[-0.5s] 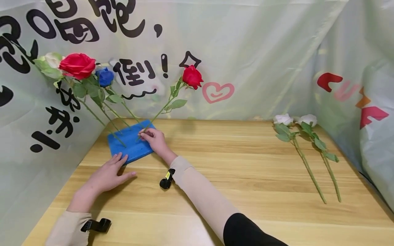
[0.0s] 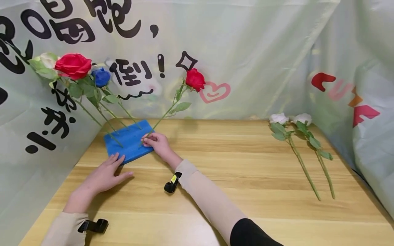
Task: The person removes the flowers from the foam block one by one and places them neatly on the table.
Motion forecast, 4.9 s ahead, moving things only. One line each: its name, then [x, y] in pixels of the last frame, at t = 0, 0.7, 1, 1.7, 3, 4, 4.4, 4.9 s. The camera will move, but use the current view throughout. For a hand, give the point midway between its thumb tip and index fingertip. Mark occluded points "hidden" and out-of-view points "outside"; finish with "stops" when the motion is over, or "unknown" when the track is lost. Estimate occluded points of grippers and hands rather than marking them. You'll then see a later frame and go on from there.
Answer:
small red rose: [174, 104] [190, 115] [195, 118] [201, 127] [228, 140] [254, 146] [269, 144] [274, 144]
right hand: [145, 140] [155, 148] [162, 155] [178, 170] [222, 187] [263, 185] [279, 181] [291, 178]

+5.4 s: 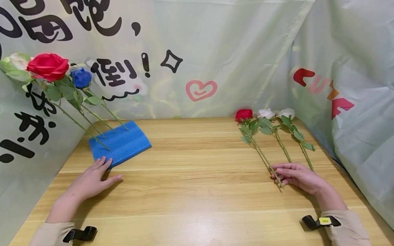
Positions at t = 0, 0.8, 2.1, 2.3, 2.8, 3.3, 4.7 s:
right hand: [279, 171] [276, 171] [273, 166] [267, 164] [239, 158] [210, 159] [147, 150]

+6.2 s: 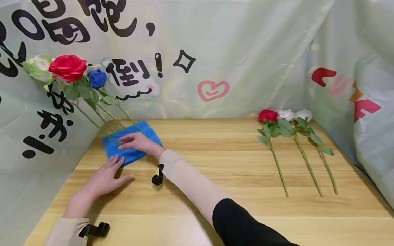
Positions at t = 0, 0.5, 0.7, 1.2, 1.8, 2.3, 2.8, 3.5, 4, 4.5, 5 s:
pale green rose: [73, 103] [73, 103] [73, 103] [74, 103] [75, 102] [70, 97] [68, 97] [76, 103] [86, 102] [98, 105] [122, 108]
right hand: [120, 144] [115, 143] [115, 143] [115, 144] [115, 142] [112, 139] [114, 141] [126, 145] [132, 147] [143, 149] [160, 151]

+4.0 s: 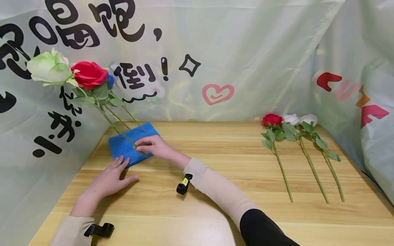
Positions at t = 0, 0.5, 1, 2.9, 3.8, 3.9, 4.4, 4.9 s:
pale green rose: [94, 103] [106, 106] [128, 110] [223, 122] [260, 136] [262, 138] [263, 145] [263, 150]
right hand: [137, 148] [148, 150] [164, 152] [236, 173] [267, 185] [269, 185] [272, 185] [274, 184]

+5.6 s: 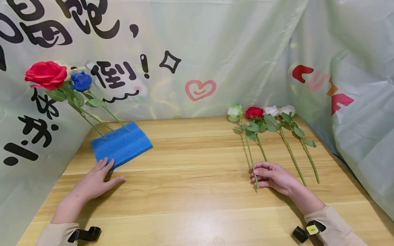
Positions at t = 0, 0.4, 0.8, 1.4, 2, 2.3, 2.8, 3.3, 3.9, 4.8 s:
right hand: [257, 172] [257, 171] [258, 170] [261, 167] [240, 165] [222, 165] [197, 161] [176, 156] [157, 145] [132, 137]

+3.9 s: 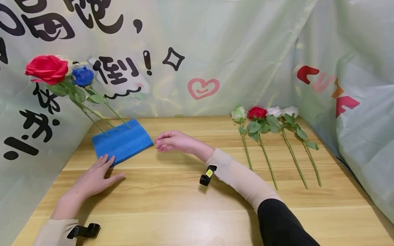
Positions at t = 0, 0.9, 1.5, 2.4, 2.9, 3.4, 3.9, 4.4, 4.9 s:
blue rose: [102, 100] [102, 100] [102, 100] [102, 100] [103, 102] [113, 99] [114, 100] [121, 97] [132, 99]
right hand: [158, 143] [134, 135] [129, 128] [123, 124] [125, 123] [127, 122] [127, 121] [128, 120] [132, 128]

